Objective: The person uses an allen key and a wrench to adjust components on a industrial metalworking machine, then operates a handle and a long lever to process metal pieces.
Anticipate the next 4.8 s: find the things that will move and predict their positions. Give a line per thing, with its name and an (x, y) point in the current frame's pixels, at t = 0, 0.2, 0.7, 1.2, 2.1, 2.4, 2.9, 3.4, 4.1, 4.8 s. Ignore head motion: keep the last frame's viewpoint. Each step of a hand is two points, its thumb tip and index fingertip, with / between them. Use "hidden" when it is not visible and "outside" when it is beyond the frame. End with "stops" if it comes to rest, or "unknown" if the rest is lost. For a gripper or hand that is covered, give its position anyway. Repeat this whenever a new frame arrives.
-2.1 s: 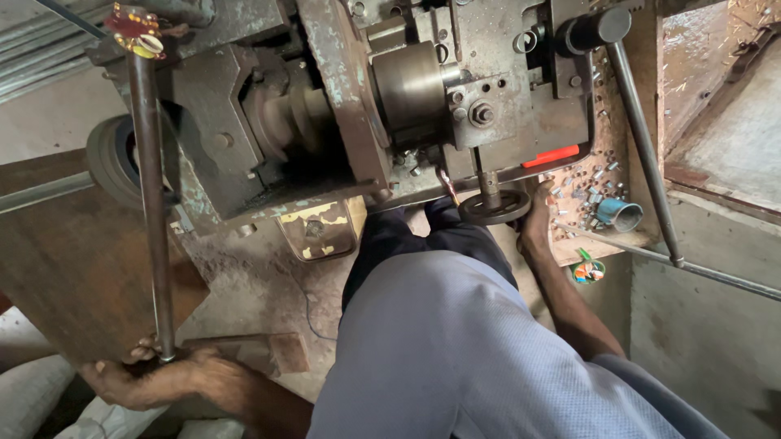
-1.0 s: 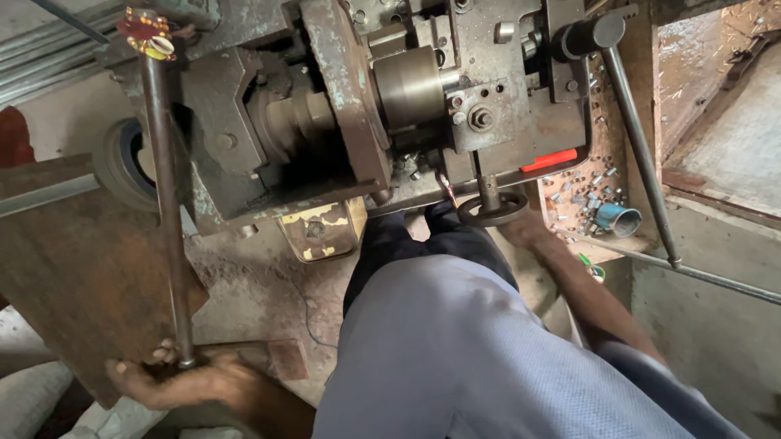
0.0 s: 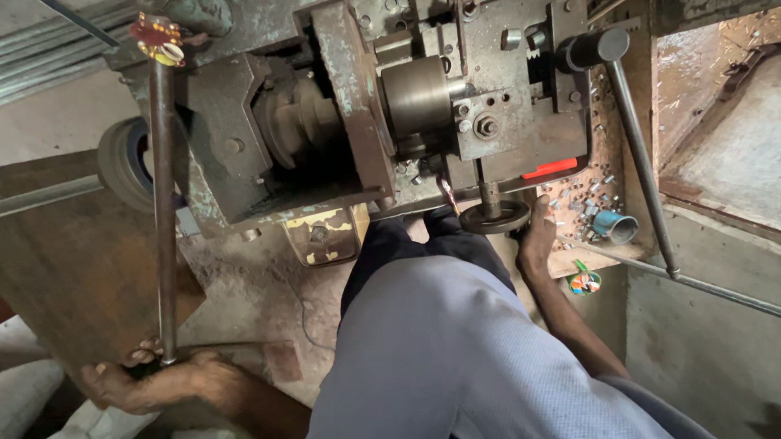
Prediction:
right hand: (545, 201)/(516, 217) (551, 197)/(523, 221) (547, 188)/(510, 201) (484, 222)/(474, 241) (468, 243)/(469, 233) (493, 224)/(486, 216) (548, 198)/(515, 218) (546, 194)/(513, 209) (488, 209)/(469, 212) (470, 224)/(471, 217)

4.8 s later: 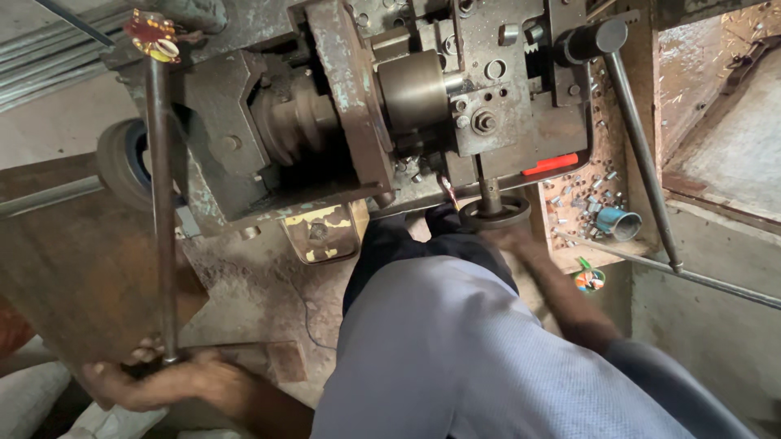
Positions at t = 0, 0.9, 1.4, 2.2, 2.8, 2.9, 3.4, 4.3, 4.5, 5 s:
left hand: (101, 376)/(102, 352) (108, 374)/(93, 360) (106, 374)/(86, 359) (106, 374)/(84, 359) (152, 372)/(99, 361) (97, 374)/(90, 351) (99, 375)/(76, 364) stops
right hand: (469, 222)/(471, 215) (550, 199)/(513, 214) (542, 191)/(508, 200) (496, 211)/(492, 213) (478, 223)/(473, 214) (458, 236)/(463, 236) (484, 225)/(482, 243) (544, 188)/(514, 186) (542, 189)/(506, 204) (504, 221)/(500, 219)

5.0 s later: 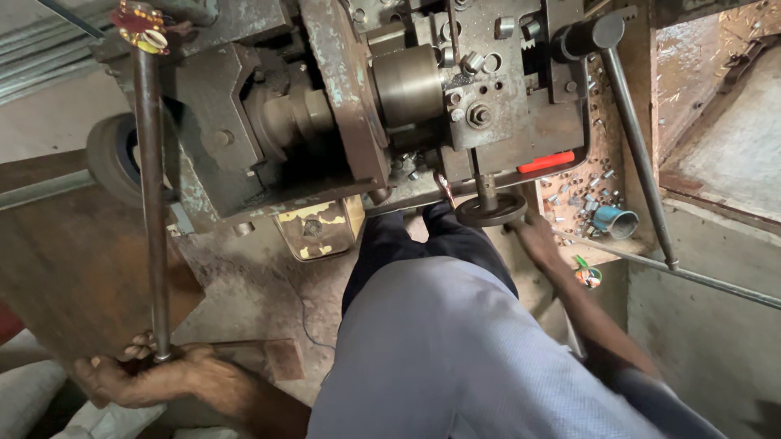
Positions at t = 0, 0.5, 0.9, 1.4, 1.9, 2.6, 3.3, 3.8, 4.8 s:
long steel lever with knob end: (154, 204) (166, 203) (156, 205) (157, 205) (149, 208) (157, 206) (158, 205) (191, 200) (215, 194)
dark metal handwheel: (491, 209) (492, 208) (490, 210) (491, 211) (490, 212) (495, 212) (491, 210) (493, 210) (502, 227)
left hand: (99, 368)/(75, 354) (122, 377)/(108, 354) (95, 370)/(77, 353) (94, 367)/(73, 350) (95, 377)/(74, 357) (103, 384)/(85, 356) (109, 371)/(92, 357) (190, 339)/(162, 341) (218, 342)/(202, 333)
right hand: (504, 220)/(500, 218) (485, 217)/(480, 212) (514, 220)/(517, 220) (545, 197)/(518, 221) (547, 191)/(510, 210) (517, 210)/(493, 225) (474, 217)/(472, 218) (475, 228)/(479, 228) (486, 59)/(488, 56)

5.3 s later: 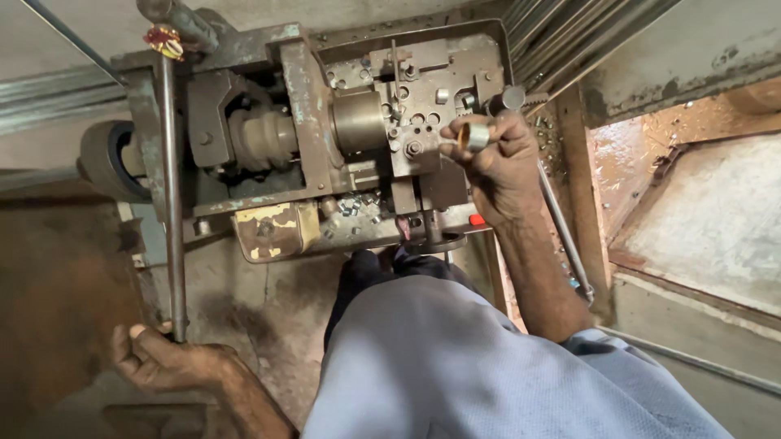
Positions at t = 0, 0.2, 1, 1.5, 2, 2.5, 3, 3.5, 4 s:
short shiny metal ring: (473, 137) (453, 154) (444, 148) (462, 162) (463, 166) (445, 177) (422, 204) (419, 200) (424, 198)
right hand: (479, 152)/(490, 133) (467, 179)/(478, 137) (475, 165)/(436, 141) (488, 154)/(464, 174) (501, 164)/(470, 180) (468, 178)/(451, 190) (425, 233)/(420, 215) (408, 228)/(424, 217) (407, 221)/(449, 179)

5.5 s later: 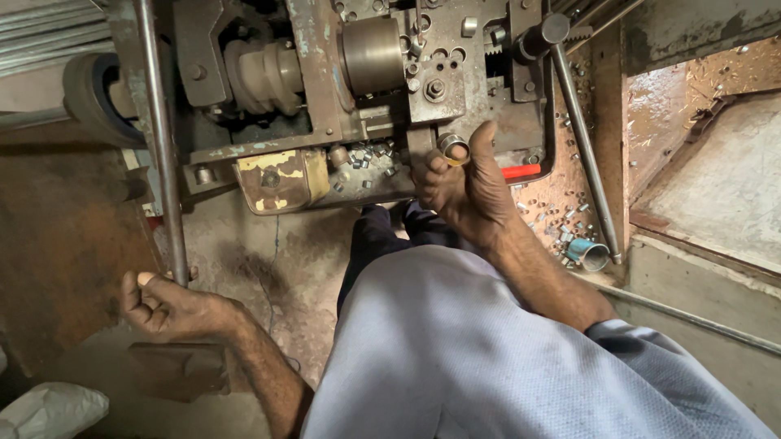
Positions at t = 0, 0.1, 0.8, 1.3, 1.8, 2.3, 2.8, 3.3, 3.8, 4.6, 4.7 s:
short shiny metal ring: (455, 151) (459, 151) (433, 166) (414, 221) (443, 235) (417, 196) (377, 225) (385, 194) (414, 173) (420, 193) (419, 193)
red-orange plastic tool: (520, 171) (520, 171) (520, 171) (520, 171) (520, 171) (520, 171) (515, 169) (493, 185) (496, 212) (470, 209) (470, 207)
left hand: (142, 281)/(133, 275) (142, 281)/(133, 274) (144, 281)/(135, 275) (148, 271)/(117, 280) (453, 253)/(455, 202) (419, 212)/(419, 183) (375, 236)/(371, 207) (370, 202)/(379, 175) (402, 183)/(413, 153) (415, 207)/(421, 179) (417, 210)/(423, 180)
right hand: (493, 126)/(462, 160) (499, 129)/(467, 164) (449, 174)/(442, 192) (420, 234)/(425, 233) (458, 233)/(436, 225) (486, 208)/(486, 211) (494, 179)/(491, 166) (499, 189)/(497, 178) (513, 226)/(542, 199) (479, 220)/(495, 198) (477, 217)/(493, 193)

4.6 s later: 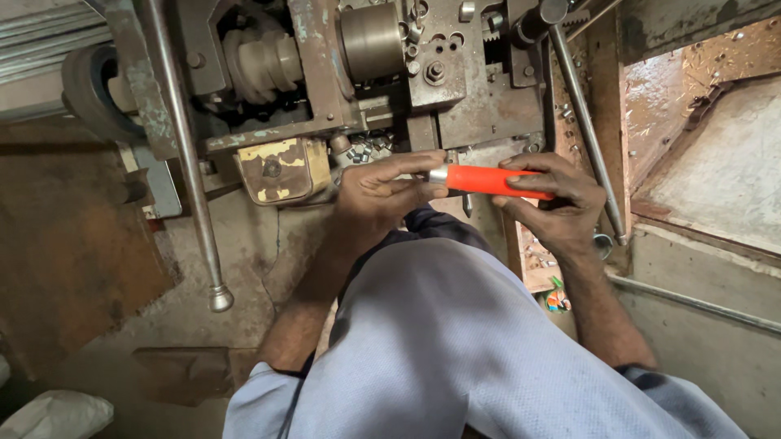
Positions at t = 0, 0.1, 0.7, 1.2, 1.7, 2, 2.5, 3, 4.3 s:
short shiny metal ring: (438, 176) (437, 175) (429, 186) (425, 193) (431, 195) (433, 197) (445, 207) (411, 212) hidden
red-orange plastic tool: (500, 182) (499, 181) (479, 194) (469, 200) (471, 205) (473, 206) (483, 209) (522, 205) (492, 158)
left hand: (433, 189)/(438, 161) (436, 192)/(440, 162) (438, 195)/(443, 178) (435, 198)/(438, 180) (443, 199)/(447, 184) (444, 203)/(449, 187) (455, 218)/(455, 194) (420, 218)/(415, 199) (315, 232)/(313, 230)
right hand: (497, 202)/(512, 180) (494, 200)/(511, 174) (480, 217)/(477, 189) (474, 218)/(471, 197) (472, 228)/(476, 204) (473, 227)/(475, 210) (483, 223)/(495, 202) (514, 217)/(535, 205) (493, 162)/(494, 166)

